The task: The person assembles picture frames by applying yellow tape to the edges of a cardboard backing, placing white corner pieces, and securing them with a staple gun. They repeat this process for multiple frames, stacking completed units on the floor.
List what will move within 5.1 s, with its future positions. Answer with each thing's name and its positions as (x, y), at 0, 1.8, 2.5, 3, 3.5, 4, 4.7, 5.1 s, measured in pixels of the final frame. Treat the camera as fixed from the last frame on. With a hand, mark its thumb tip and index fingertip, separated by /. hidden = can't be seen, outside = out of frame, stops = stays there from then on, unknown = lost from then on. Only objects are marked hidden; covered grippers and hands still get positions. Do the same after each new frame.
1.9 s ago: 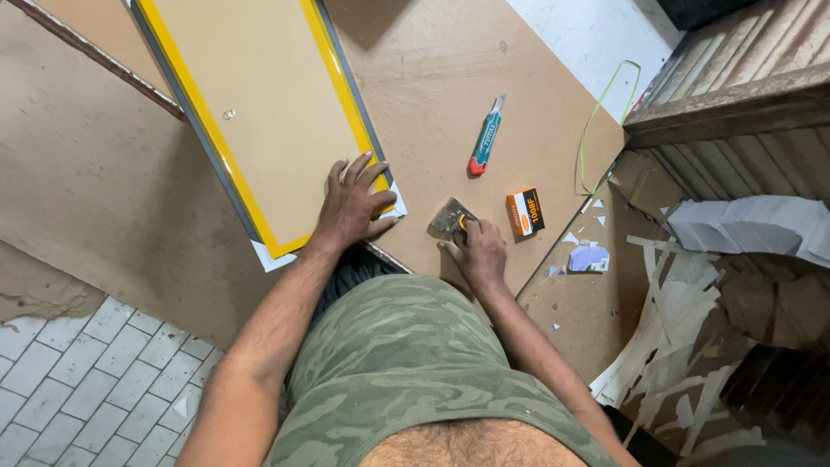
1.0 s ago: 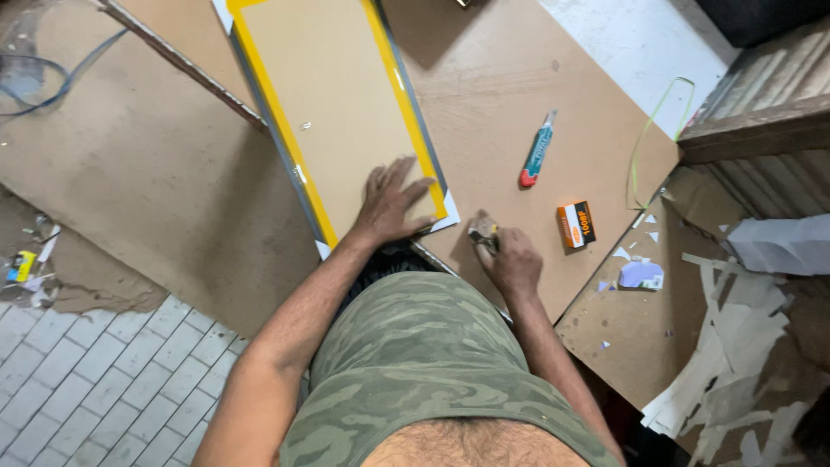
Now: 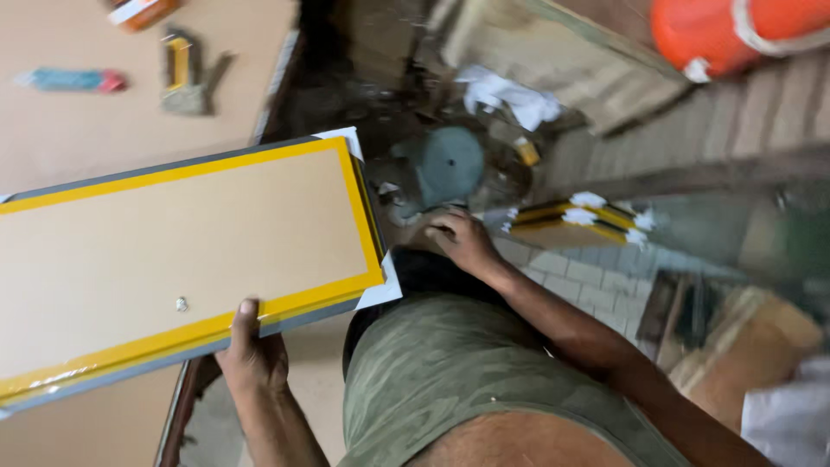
yellow-taped picture frame with white corners: (175, 263) (571, 250) stops
roll of yellow tape: outside outside outside outside outside outside outside (290, 444)
left hand: (248, 306)/(232, 291) (469, 376)/(456, 371) (305, 450)/(281, 443) outside outside outside outside outside
right hand: (427, 231)/(430, 224) (620, 210)/(607, 216) (442, 292)/(442, 277) (293, 278)/(280, 263) outside outside outside (27, 325)/(11, 324)

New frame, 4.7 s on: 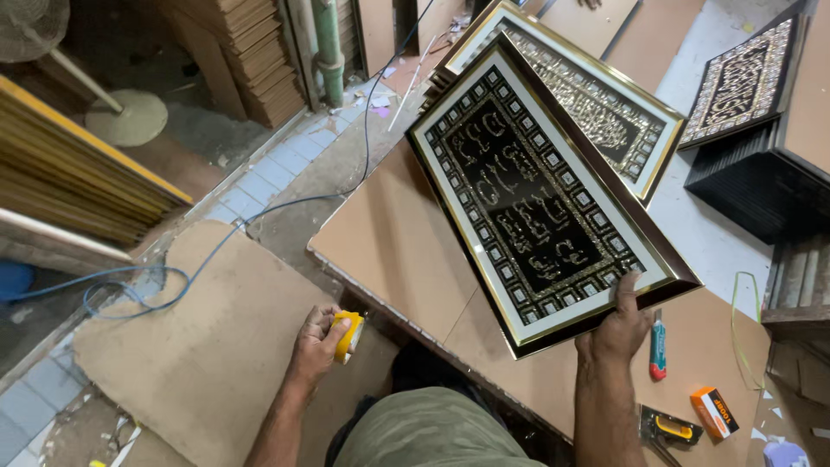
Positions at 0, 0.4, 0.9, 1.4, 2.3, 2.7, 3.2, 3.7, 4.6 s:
gold-edged calligraphy frame with tan backing: (538, 195) (493, 237) (458, 292) (449, 302) stops
roll of yellow tape: (345, 336) (338, 410) (435, 433) (498, 422) (497, 448) (497, 444) (495, 444) (493, 443) (493, 433)
teal and red utility knife: (658, 346) (658, 346) (658, 346) (658, 346) (658, 346) (658, 346) (658, 346) (658, 346) (625, 346)
left hand: (346, 319)/(342, 312) (342, 394)/(337, 388) (438, 415)/(432, 410) (515, 422)/(501, 412) (520, 438)/(506, 426) (516, 420)/(507, 426) (514, 420)/(506, 427) stops
right hand: (633, 279)/(630, 267) (567, 329)/(570, 320) (542, 384)/(525, 364) (541, 423)/(531, 394) (575, 337)/(577, 336) (567, 332)/(567, 329) (564, 332)/(566, 328) (557, 365)/(550, 346) (621, 355)/(618, 349)

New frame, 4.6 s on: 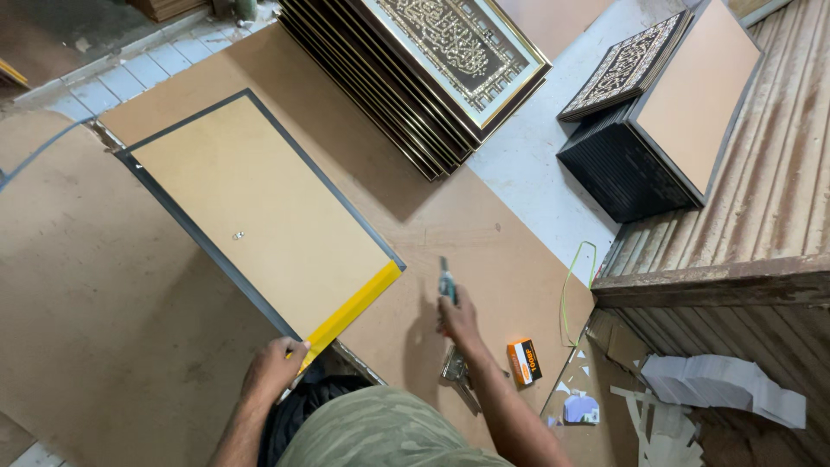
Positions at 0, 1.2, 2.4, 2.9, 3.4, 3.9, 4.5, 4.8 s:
gold-edged calligraphy frame with tan backing: (266, 214) (266, 214) (266, 214) (269, 222) (282, 224) (300, 216) stops
roll of yellow tape: (293, 359) (283, 367) (279, 323) (292, 325) (327, 318) (329, 318) (211, 265) (183, 230)
teal and red utility knife: (447, 285) (351, 302) (351, 221) stops
left hand: (311, 338)/(305, 351) (295, 337)/(287, 333) (315, 341)/(307, 313) (328, 345)/(318, 319) (357, 329)/(353, 312) (333, 326)/(345, 308) (214, 278)/(235, 265) (168, 246)/(217, 221)
right hand: (438, 291)/(440, 288) (337, 317)/(342, 297) (344, 302)/(320, 290) (410, 235)/(398, 222) (382, 341)/(378, 315) (359, 339)/(371, 314) (341, 340)/(341, 341) (308, 327)/(319, 324)

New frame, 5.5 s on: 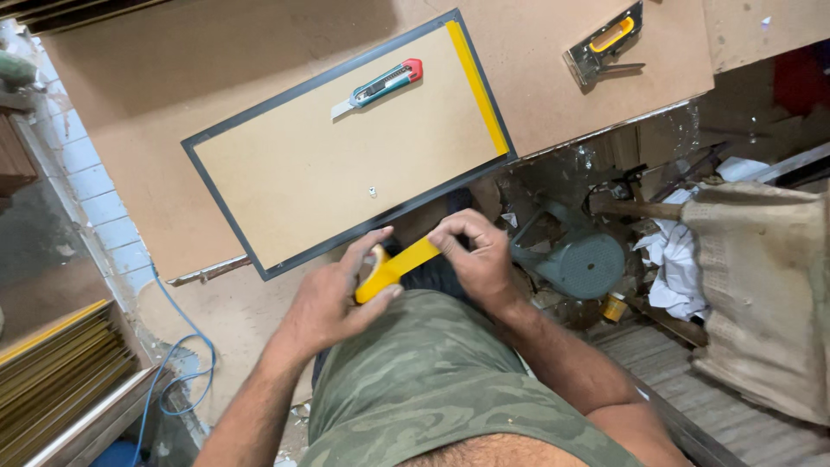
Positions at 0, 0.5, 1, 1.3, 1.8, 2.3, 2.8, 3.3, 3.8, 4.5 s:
roll of yellow tape: (373, 276) (278, 265) (283, 263) (283, 270) (285, 262) (277, 284) (232, 282) (223, 279) (229, 276) (238, 274)
left hand: (390, 297)/(379, 237) (301, 256)/(293, 256) (302, 251)/(295, 253) (301, 249)/(294, 254) (305, 243)/(296, 247) (290, 294)/(295, 260) (247, 285)/(254, 266) (244, 268)/(251, 268) (252, 266)/(253, 274) (258, 259)/(250, 270)
right hand: (439, 234)/(444, 235) (503, 142)/(506, 138) (496, 136)/(501, 133) (494, 138)/(502, 137) (424, 210)/(401, 183) (469, 196)/(467, 136) (460, 202)/(448, 141) (451, 201)/(441, 137) (358, 241)/(345, 195) (373, 101)/(357, 53)

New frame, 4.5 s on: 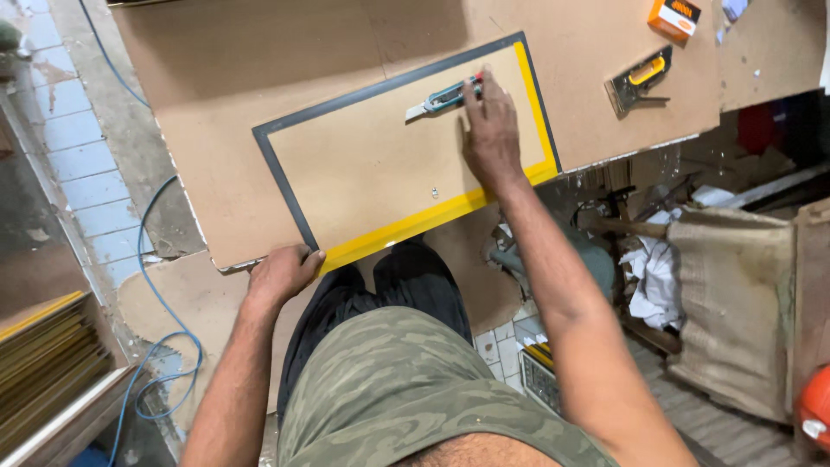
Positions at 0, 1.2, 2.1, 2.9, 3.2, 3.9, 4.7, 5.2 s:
roll of yellow tape: (305, 263) (295, 271) (257, 294) (305, 243) (310, 242) (313, 253) (302, 279) (291, 336)
teal and red utility knife: (449, 96) (342, 270) (339, 141) stops
left hand: (328, 249)/(314, 261) (311, 256)/(314, 249) (282, 282)/(262, 258) (352, 258)/(333, 234) (353, 259)/(337, 232) (351, 258)/(338, 233) (334, 268)/(307, 251) (282, 317)/(264, 317)
right hand: (464, 108)/(461, 63) (322, 286)/(337, 270) (322, 253)/(295, 236) (525, 183)/(499, 175) (515, 188)/(491, 181) (507, 192)/(487, 186) (361, 275)/(332, 270) (300, 295)/(282, 292)

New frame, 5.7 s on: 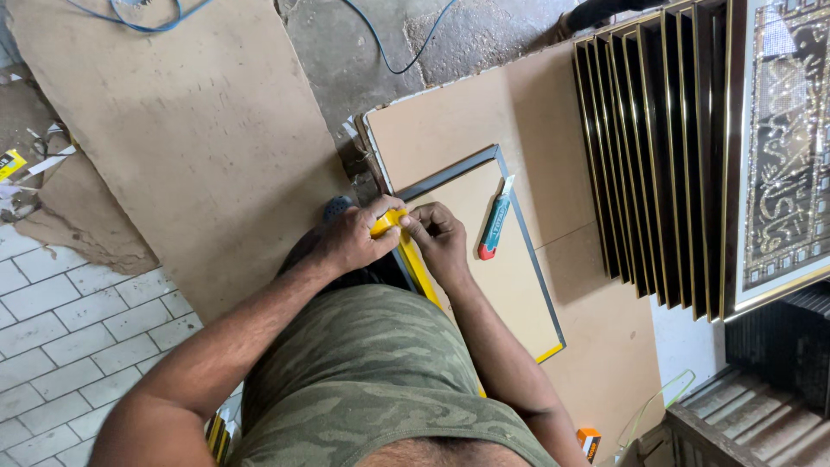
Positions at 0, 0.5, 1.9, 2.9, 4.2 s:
roll of yellow tape: (384, 222) (372, 219) (373, 213) (368, 224) (364, 205)
teal and red utility knife: (497, 221) (497, 221) (497, 221) (401, 248) hidden
left hand: (404, 225)/(403, 200) (399, 219)/(385, 210) (404, 212)/(385, 219) (400, 215)/(384, 207) (401, 209)/(379, 182)
right hand: (398, 218)/(403, 216) (496, 148)/(503, 149) (390, 202)/(454, 156) (395, 257)/(402, 227) (416, 228)/(406, 207)

